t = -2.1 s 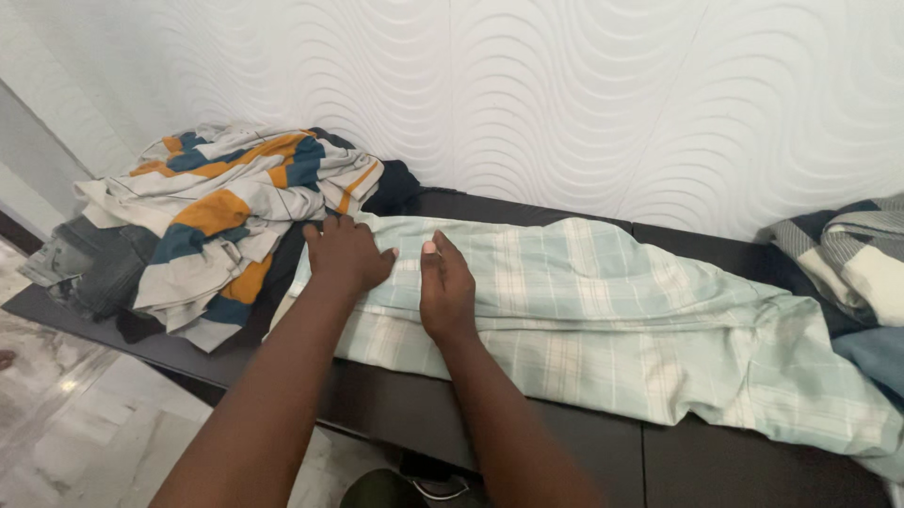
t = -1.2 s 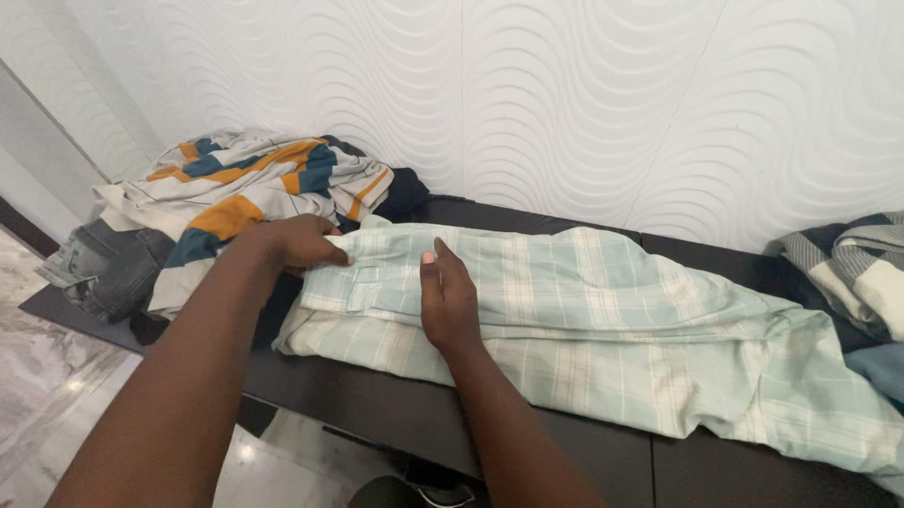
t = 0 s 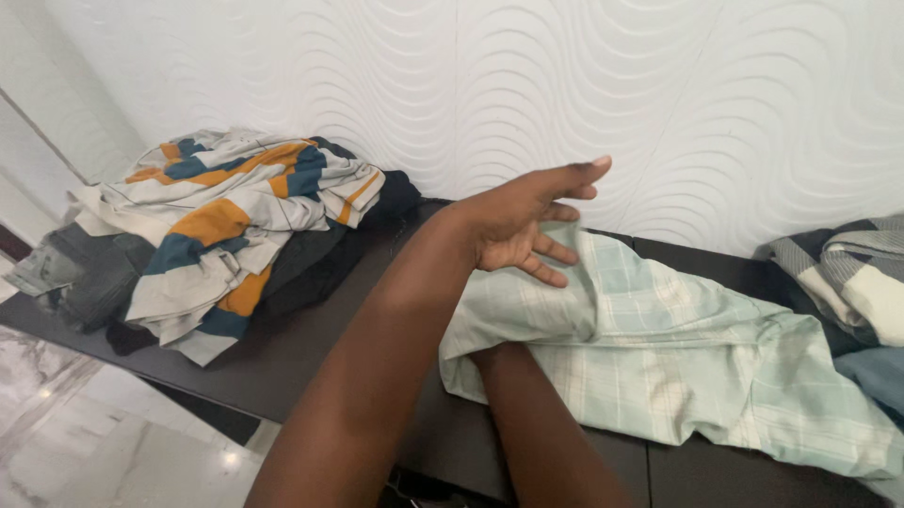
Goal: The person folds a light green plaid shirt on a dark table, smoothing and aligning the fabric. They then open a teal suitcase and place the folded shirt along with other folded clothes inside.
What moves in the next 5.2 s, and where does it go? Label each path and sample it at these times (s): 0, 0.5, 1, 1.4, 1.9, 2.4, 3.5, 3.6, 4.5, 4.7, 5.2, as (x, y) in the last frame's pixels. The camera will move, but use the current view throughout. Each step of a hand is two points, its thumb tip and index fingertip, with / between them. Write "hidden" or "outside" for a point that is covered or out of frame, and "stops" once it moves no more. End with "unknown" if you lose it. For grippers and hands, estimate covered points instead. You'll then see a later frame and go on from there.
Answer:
light green plaid shirt: (629, 339) (636, 334) (637, 343) (626, 338) (606, 329) (624, 343) (637, 345) (638, 346) (622, 345) (620, 343) (620, 338)
left hand: (596, 164)/(580, 192) (466, 246)/(457, 241) (538, 233)/(519, 229) (477, 258)/(477, 251) (510, 296)/(491, 253) (464, 260)/(454, 246) (470, 259)/(463, 248) (474, 260)/(467, 247) (482, 224)/(481, 206) (470, 223)/(453, 220) (475, 264)/(457, 276)
right hand: (502, 259)/(461, 245) (497, 255)/(463, 238) (495, 257)/(467, 239) (496, 265)/(474, 247) (654, 249)/(662, 219) (499, 293)/(525, 267) (546, 307)/(576, 319) (549, 307)/(581, 319) (499, 300)/(524, 267) (501, 299)/(525, 266) (515, 272)/(535, 254)

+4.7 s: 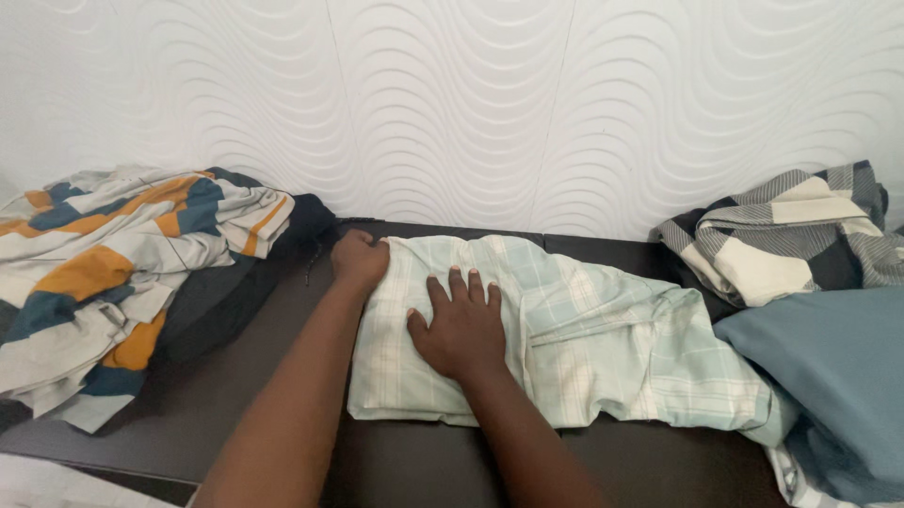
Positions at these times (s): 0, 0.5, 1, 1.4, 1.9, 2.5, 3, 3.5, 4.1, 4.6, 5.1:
light green plaid shirt: (537, 336) (533, 332) (500, 327) (573, 313) (578, 319) (548, 309) (538, 313) (538, 315) (541, 296) (625, 311) (598, 304)
left hand: (384, 239)/(368, 238) (386, 281)/(371, 295) (344, 249)/(366, 252) (596, 234)/(583, 239) (535, 229)/(531, 221) (471, 267)/(455, 256) (475, 273)/(460, 253) (463, 255)/(443, 251) (538, 219)/(527, 244) (708, 313)/(669, 267) (654, 296)/(618, 256)
right hand: (413, 313)/(436, 277) (424, 285)/(445, 263) (425, 277)/(445, 260) (533, 272)/(492, 254) (524, 266)/(491, 244) (507, 275)/(486, 254) (632, 247)/(633, 226) (528, 275)/(554, 250) (531, 279)/(545, 259) (602, 269)/(579, 253) (570, 261)/(556, 251)

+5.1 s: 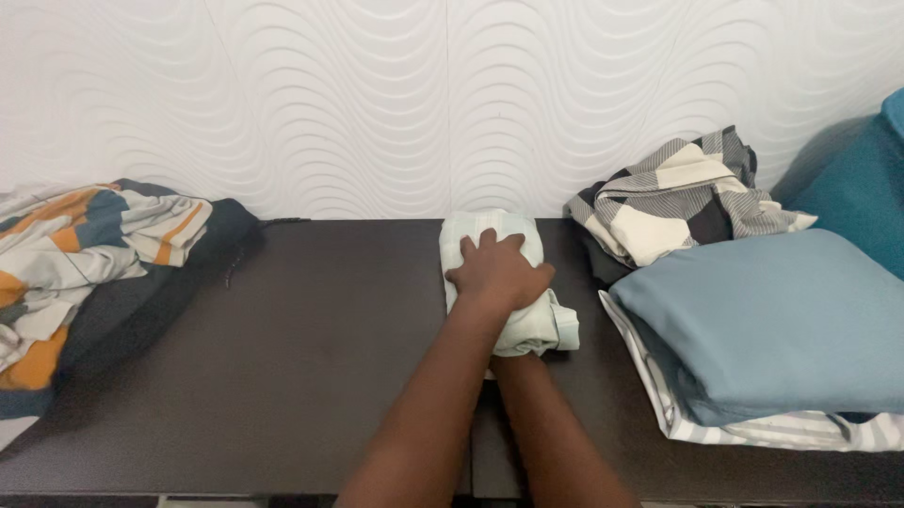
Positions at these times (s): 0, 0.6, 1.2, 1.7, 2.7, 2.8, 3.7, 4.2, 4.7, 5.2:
light green plaid shirt: (501, 285) (501, 298) (491, 290) (486, 303) (503, 308) (502, 307) (724, 142) (702, 183) stops
left hand: (544, 273)/(516, 239) (560, 310)/(523, 254) (456, 270)/(444, 256) (441, 260)/(438, 247) (456, 277)/(451, 263) (461, 278)/(459, 269) (470, 281)/(474, 292) (467, 269)/(477, 283) (448, 274)/(462, 283) (456, 269)/(471, 281)
right hand: (471, 247)/(463, 239) (553, 256)/(558, 246) (500, 291)/(541, 260) (491, 303)/(547, 259) (518, 300)/(558, 266) (521, 297)/(559, 265) (740, 123)/(841, 110) (665, 201)/(755, 188) (660, 211)/(724, 213) (681, 196)/(749, 193)

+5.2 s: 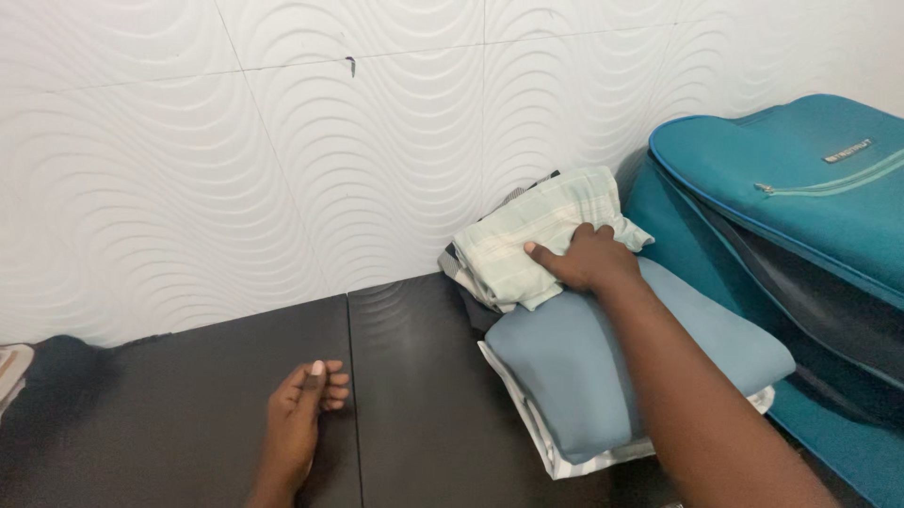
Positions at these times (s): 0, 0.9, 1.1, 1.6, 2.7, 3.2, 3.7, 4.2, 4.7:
teal suitcase: (791, 268) (791, 268) (791, 268) (791, 268) (791, 268) (791, 268) (791, 268) outside outside
left hand: (318, 360)/(341, 366) (317, 363)/(338, 371) (319, 365)/(338, 372) (323, 362)/(344, 367) (317, 373)/(334, 380) (324, 368)/(336, 380) (677, 300)/(648, 279) (682, 338)/(640, 300) (851, 352)/(860, 302)
right hand: (525, 248)/(587, 233) (532, 241)/(582, 227) (505, 254)/(532, 202) (509, 259)/(535, 212) (382, 415)/(403, 361) (591, 292)/(606, 254) (618, 331)/(623, 307) outside (893, 345)/outside

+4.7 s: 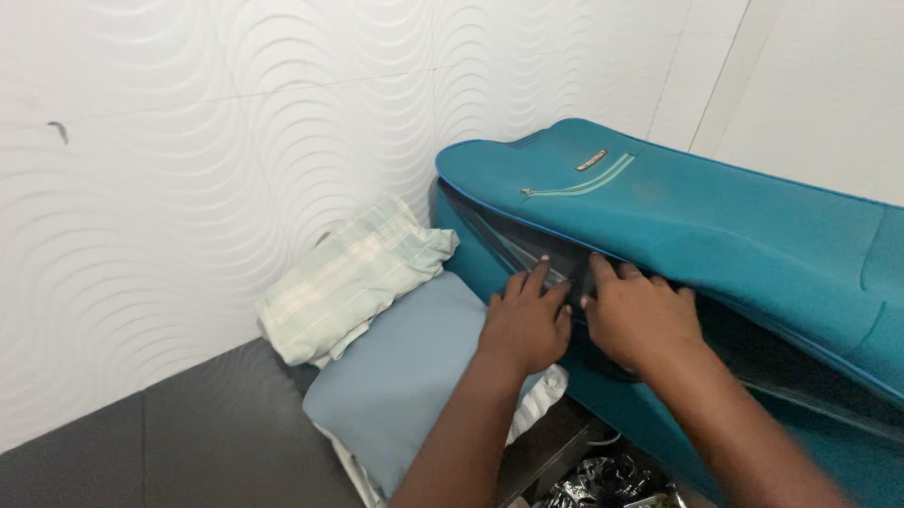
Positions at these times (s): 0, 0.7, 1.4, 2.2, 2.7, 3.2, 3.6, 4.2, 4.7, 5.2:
teal suitcase: (692, 303) (637, 279) (621, 280) (649, 287) (653, 285) stops
folded blue clothing: (412, 374) (412, 374) (412, 374) (412, 374) (412, 374) (412, 374) (412, 374) (412, 374) (400, 369) (400, 357)
left hand: (572, 314)/(570, 275) (545, 329)/(527, 307) (546, 311)/(528, 313) (547, 312)/(531, 302) (541, 331)/(534, 292) (483, 292)/(482, 275) (447, 275)/(455, 264) (400, 313)/(383, 296) (472, 433)/(445, 319) (439, 334)/(423, 289)
right hand: (588, 302)/(601, 249) (730, 121)/(777, 70) (715, 117)/(758, 82) (590, 190)/(614, 187) (505, 211)/(527, 222) (486, 243)/(493, 231) (465, 287)/(469, 277) (455, 308)/(458, 299) (445, 314)/(448, 309) (507, 346)/(541, 313)

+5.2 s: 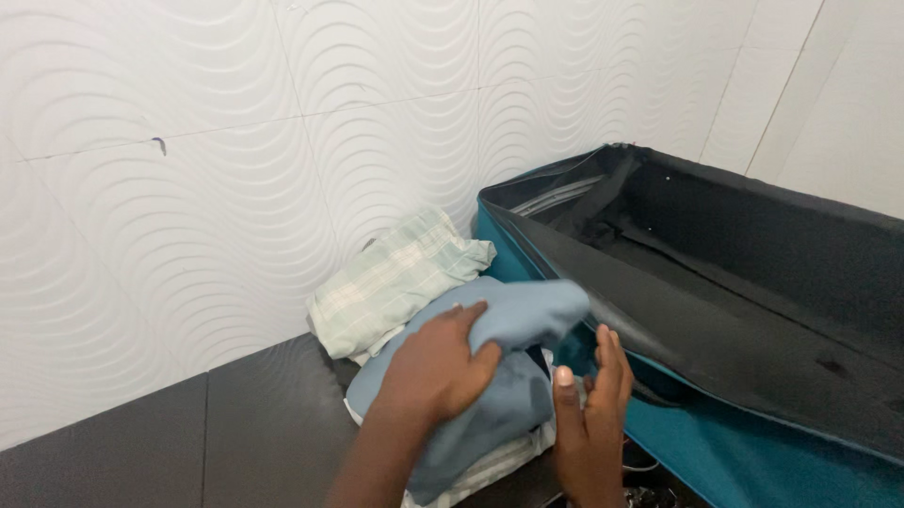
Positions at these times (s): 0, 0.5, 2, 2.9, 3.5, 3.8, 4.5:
folded blue clothing: (459, 367) (502, 293) (574, 355) outside outside outside outside
left hand: (496, 346)/(481, 298) (495, 252)/(502, 231) (504, 338)/(516, 292) (868, 199)/(805, 219) (864, 257)/(793, 257) (847, 336)/(803, 325) (821, 287)/(807, 285)
right hand: (564, 363)/(600, 331) (562, 301)/(519, 302) (586, 405)/(612, 374) outside outside outside outside

